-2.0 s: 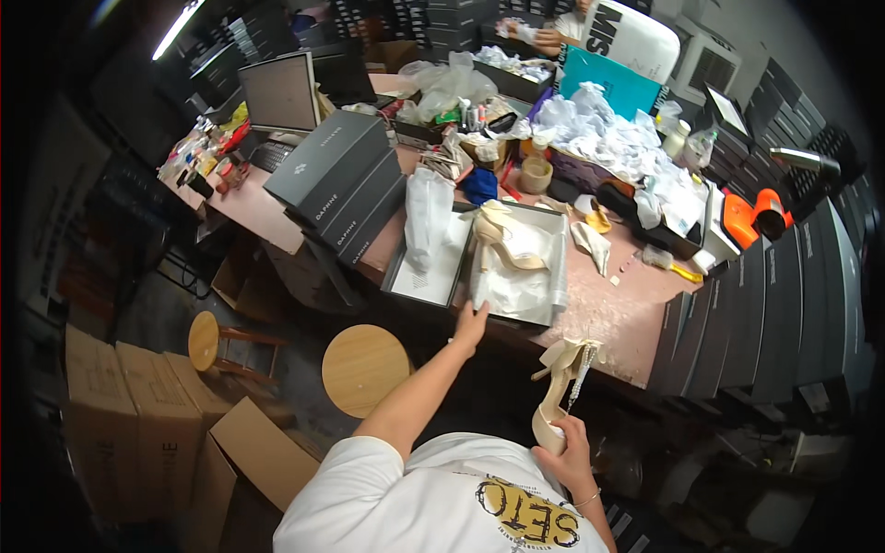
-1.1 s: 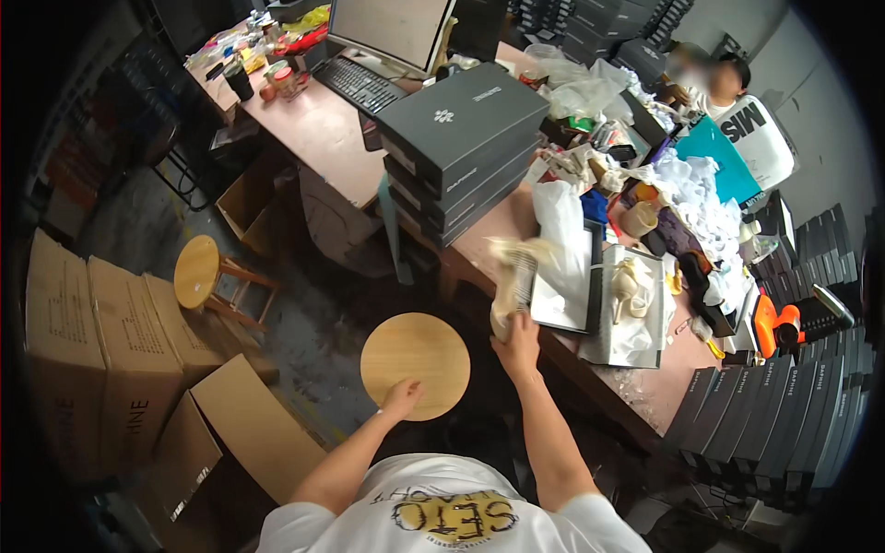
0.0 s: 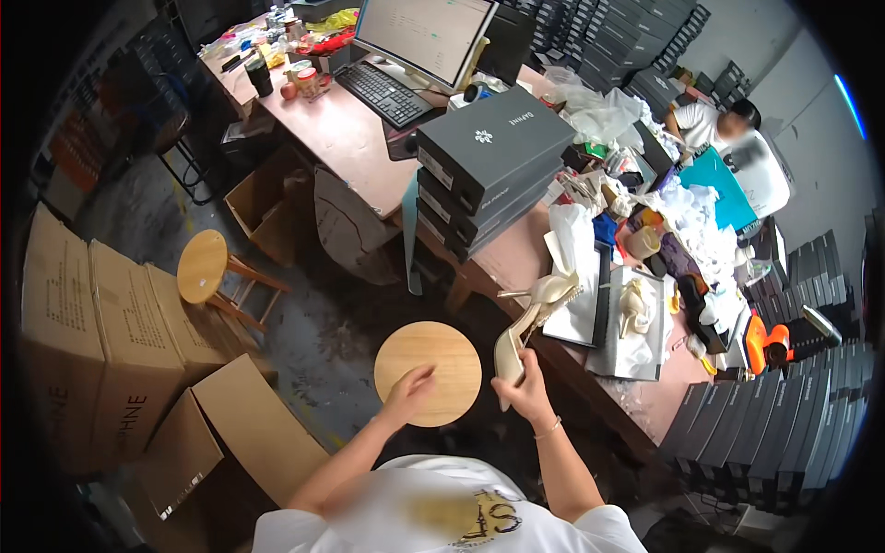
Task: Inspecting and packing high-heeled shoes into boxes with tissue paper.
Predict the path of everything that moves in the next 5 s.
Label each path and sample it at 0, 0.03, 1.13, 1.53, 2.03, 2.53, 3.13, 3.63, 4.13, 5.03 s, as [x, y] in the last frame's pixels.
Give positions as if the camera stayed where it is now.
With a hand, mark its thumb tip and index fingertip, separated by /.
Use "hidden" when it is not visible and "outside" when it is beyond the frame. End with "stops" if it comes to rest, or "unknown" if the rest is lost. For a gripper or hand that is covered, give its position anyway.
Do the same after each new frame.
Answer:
cream high-heeled shoe: [526, 329] [525, 336] [698, 338] [694, 325] [716, 334] [681, 332] [709, 342] [716, 360] [700, 377] [699, 369]
cream high-heeled shoe: [635, 307] [635, 307] [635, 307] [635, 307] [635, 307] [635, 307] [635, 307] [635, 307] [635, 307] [688, 371]
white shoe dust bag: [574, 249] [574, 249] [591, 259] [596, 263] [663, 245] [676, 286] [688, 297] [718, 350] [696, 373] [696, 369]
white shoe dust bag: [633, 348] [633, 348] [633, 348] [633, 348] [633, 348] [633, 348] [633, 348] [633, 348] [633, 348] [623, 327]
left hand: [432, 383]/[431, 369] [449, 375]/[448, 356] [581, 214]/[570, 188] [576, 229]/[567, 235] [631, 242]/[622, 239] [633, 286]/[639, 278] [651, 312]/[666, 304] [693, 393]/[704, 389] [672, 364]/[691, 350] [619, 305]/[613, 297]
right hand: [495, 381]/[512, 359] [494, 392]/[510, 369] [665, 392]/[653, 361] [649, 373]/[656, 346] [697, 390]/[666, 361] [674, 362]/[640, 345] [684, 384]/[653, 354] [685, 382]/[678, 371] [665, 391]/[670, 382] [677, 411]/[679, 393]

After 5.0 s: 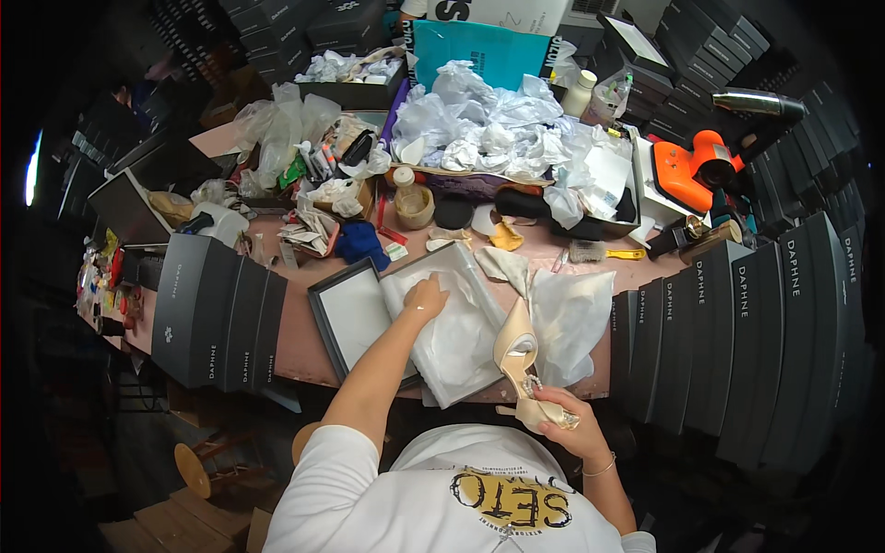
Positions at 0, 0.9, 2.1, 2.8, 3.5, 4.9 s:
cream high-heeled shoe: [567, 332] [567, 332] [567, 332] [567, 332] [567, 332] [535, 336]
cream high-heeled shoe: [523, 371] [591, 352] [458, 346] [427, 316] [430, 345] hidden
white shoe dust bag: [570, 322] [570, 322] [570, 322] [570, 322] [570, 322] [544, 325]
white shoe dust bag: [451, 321] [443, 251] [467, 302] [431, 294] [431, 334] hidden
left hand: [443, 290]/[433, 285] [411, 273]/[405, 268] [464, 397]/[484, 356] [398, 323]/[415, 314] [431, 393]/[438, 394] [505, 340]/[519, 332]
right hand: [539, 423]/[537, 392] [622, 370]/[590, 350] [490, 342]/[482, 312] [436, 366]/[433, 328] [452, 374]/[452, 354] [501, 402]/[473, 385]

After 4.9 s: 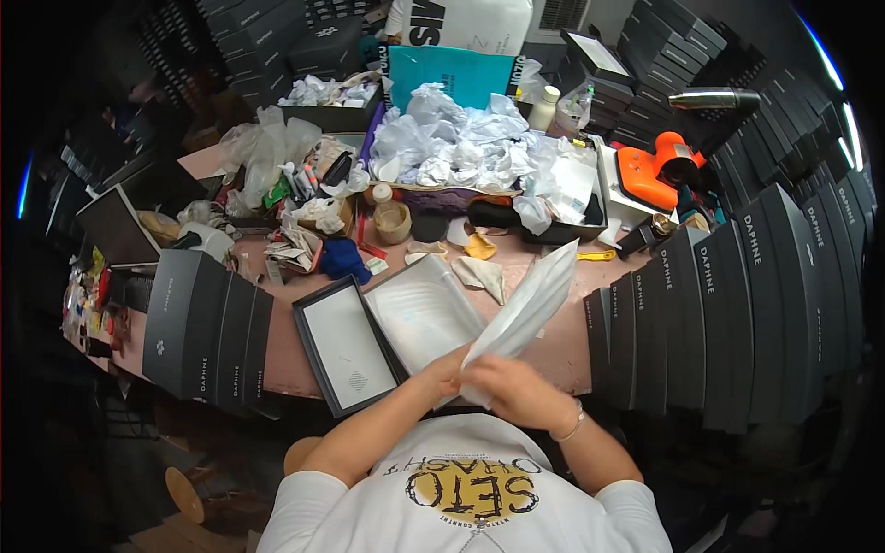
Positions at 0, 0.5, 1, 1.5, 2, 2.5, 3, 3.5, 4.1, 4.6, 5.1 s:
cream high-heeled shoe: [514, 325] [418, 309] [412, 316] [412, 316] hidden hidden hidden hidden hidden hidden hidden
white shoe dust bag: [523, 315] [420, 303] [409, 311] [409, 311] hidden hidden hidden hidden hidden hidden hidden
dark gray shoebox base: [429, 318] [429, 318] [429, 318] [429, 318] [429, 318] [421, 341] [406, 358] [793, 376] hidden hidden hidden
dark gray DAPHNE shoebox lid: [346, 346] [346, 346] [340, 342] [275, 330] [377, 309] [408, 337] [413, 370] hidden hidden hidden hidden
white foam wrapping sheet: [429, 315] [429, 315] [461, 316] [422, 309] hidden hidden hidden hidden hidden hidden hidden
dark gray shoebox base: [230, 335] [230, 335] [230, 335] [230, 335] [230, 335] [230, 335] [230, 335] [230, 335] [230, 335] [225, 332] [452, 352]
dark gray DAPHNE shoebox lid: [180, 321] [180, 321] [180, 321] [180, 321] [180, 321] [180, 321] [180, 321] [180, 321] [180, 321] [220, 316] [454, 343]
left hand: [488, 341]/[500, 334] [422, 332]/[403, 312] [400, 374]/[390, 373] [329, 400]/[329, 390] [390, 419]/[409, 394] [415, 389]/[405, 383] [375, 376]/[388, 373] [676, 354]/[704, 301] [161, 326]/[139, 322] [202, 361]/[206, 345] [407, 363]/[417, 363]
right hand: [488, 396]/[460, 380] [440, 345]/[449, 312] [491, 318]/[488, 326] [430, 308]/[435, 279] [495, 306]/[474, 295] [445, 315]/[459, 315] [431, 362]/[446, 349] [763, 510]/[832, 441] [618, 406]/[619, 381] [389, 407]/[388, 385] [490, 362]/[490, 368]

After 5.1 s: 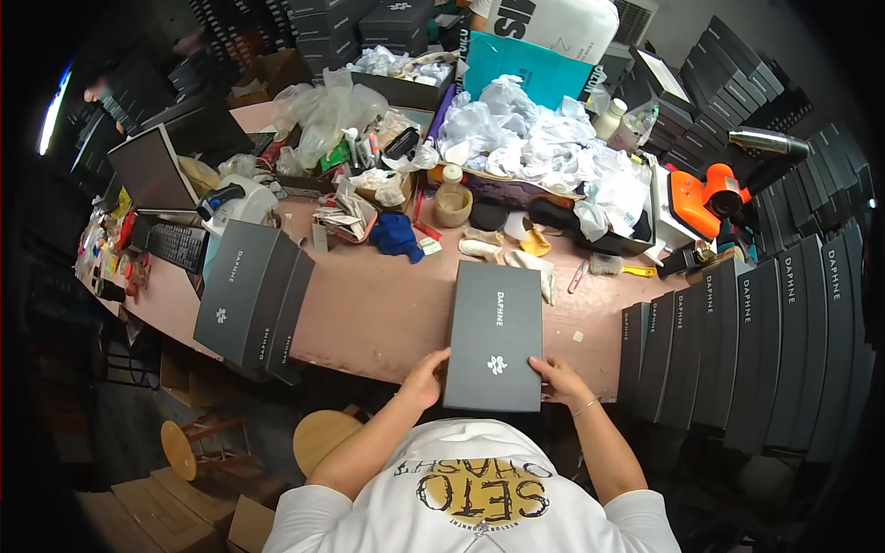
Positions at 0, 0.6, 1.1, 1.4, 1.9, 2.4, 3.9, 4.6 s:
dark gray DAPHNE shoebox lid: [495, 335] [366, 311] stops
white foam wrapping sheet: hidden [494, 341] [470, 347] [428, 334] [446, 340] [447, 342] [488, 335] [465, 325]
shoe in white dust bag: hidden hidden [513, 316] [493, 319] [591, 339] [580, 352] stops
left hand: [449, 350]/[458, 350] [384, 336]/[376, 315] [491, 384]/[485, 357] [455, 388]/[444, 351] [506, 343]/[523, 300] [469, 404]/[478, 370] [420, 365]/[417, 352] [486, 352]/[462, 331]
right hand: [532, 357]/[528, 363] [521, 375]/[525, 355] [470, 379]/[468, 358] [477, 366]/[483, 351] [579, 365]/[581, 357] [506, 329]/[515, 304] [464, 397]/[460, 374] [540, 334]/[548, 304]

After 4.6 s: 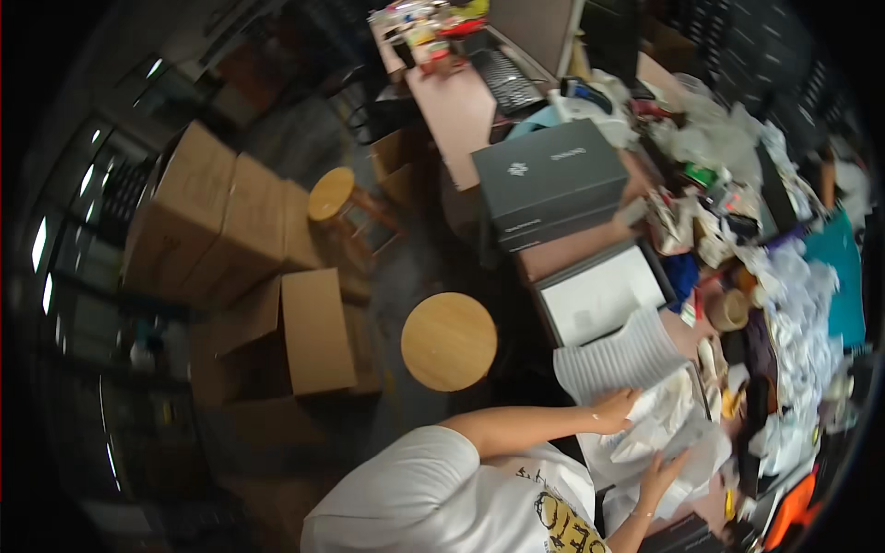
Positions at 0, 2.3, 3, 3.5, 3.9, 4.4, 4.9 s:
white foam wrapping sheet: [636, 387] [677, 401] stops
cream high-heeled shoe: [655, 418] [685, 439] [620, 420] [596, 380] [597, 408] [601, 398] [596, 417]
white shoe dust bag: [653, 422] [694, 360] [670, 408] stops
crumpled tissue paper wad: hidden hidden [642, 410] [661, 381] [652, 376] stops
left hand: [628, 422]/[634, 390] [698, 299]/[711, 314] [633, 380]/[632, 413] [586, 343]/[606, 372] [598, 365]/[611, 385] [589, 355]/[606, 381] [631, 341]/[632, 348]
right hand: [658, 455]/[686, 445] [666, 467]/[685, 461] [635, 431]/[652, 423] [641, 395]/[661, 381] [602, 394]/[606, 390] [614, 404]/[624, 391] [590, 390]/[595, 378]

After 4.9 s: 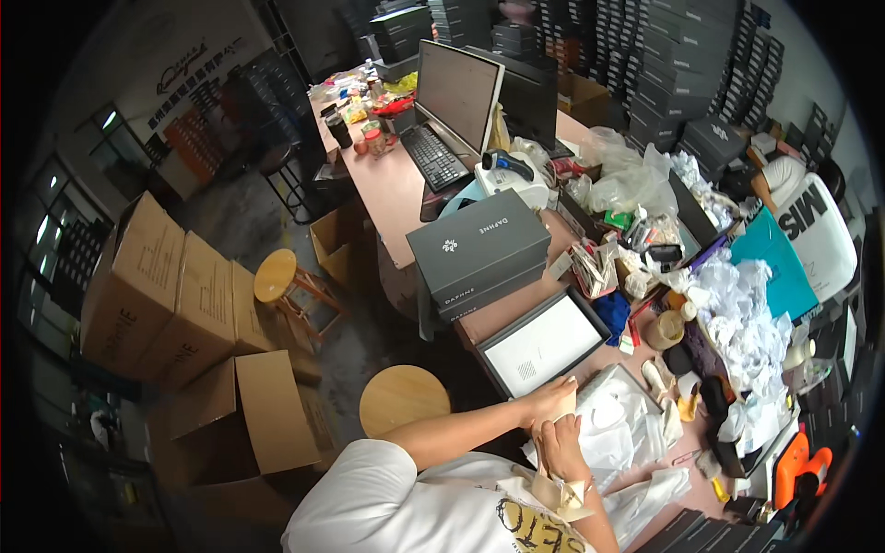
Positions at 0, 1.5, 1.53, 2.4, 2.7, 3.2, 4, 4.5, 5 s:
cream high-heeled shoe: [556, 449] [549, 431] [550, 434] [558, 436] [555, 444] [536, 432] [580, 457] [585, 470] [593, 471]
crumpled tissue paper wad: [600, 412] [600, 412] [600, 412] [600, 412] [602, 399] [599, 414] [588, 438] [594, 457] [598, 457]
white toe insert: hidden [563, 430] [555, 430] [560, 428] [559, 423] [546, 414] hidden hidden hidden
left hand: [575, 378]/[577, 385] [539, 393]/[561, 411] [543, 399]/[561, 414] [555, 409]/[562, 413] [558, 437]/[552, 424] [536, 412]/[540, 419] [580, 435]/[583, 448] [591, 447]/[588, 462] [594, 439]/[595, 468]
right hand: [544, 426]/[547, 416] [574, 452]/[579, 447] [568, 450]/[572, 445] [567, 434]/[576, 420] [571, 419]/[595, 388] [591, 414]/[607, 405] [589, 446]/[609, 441] [597, 463]/[641, 444] [609, 456]/[649, 436]

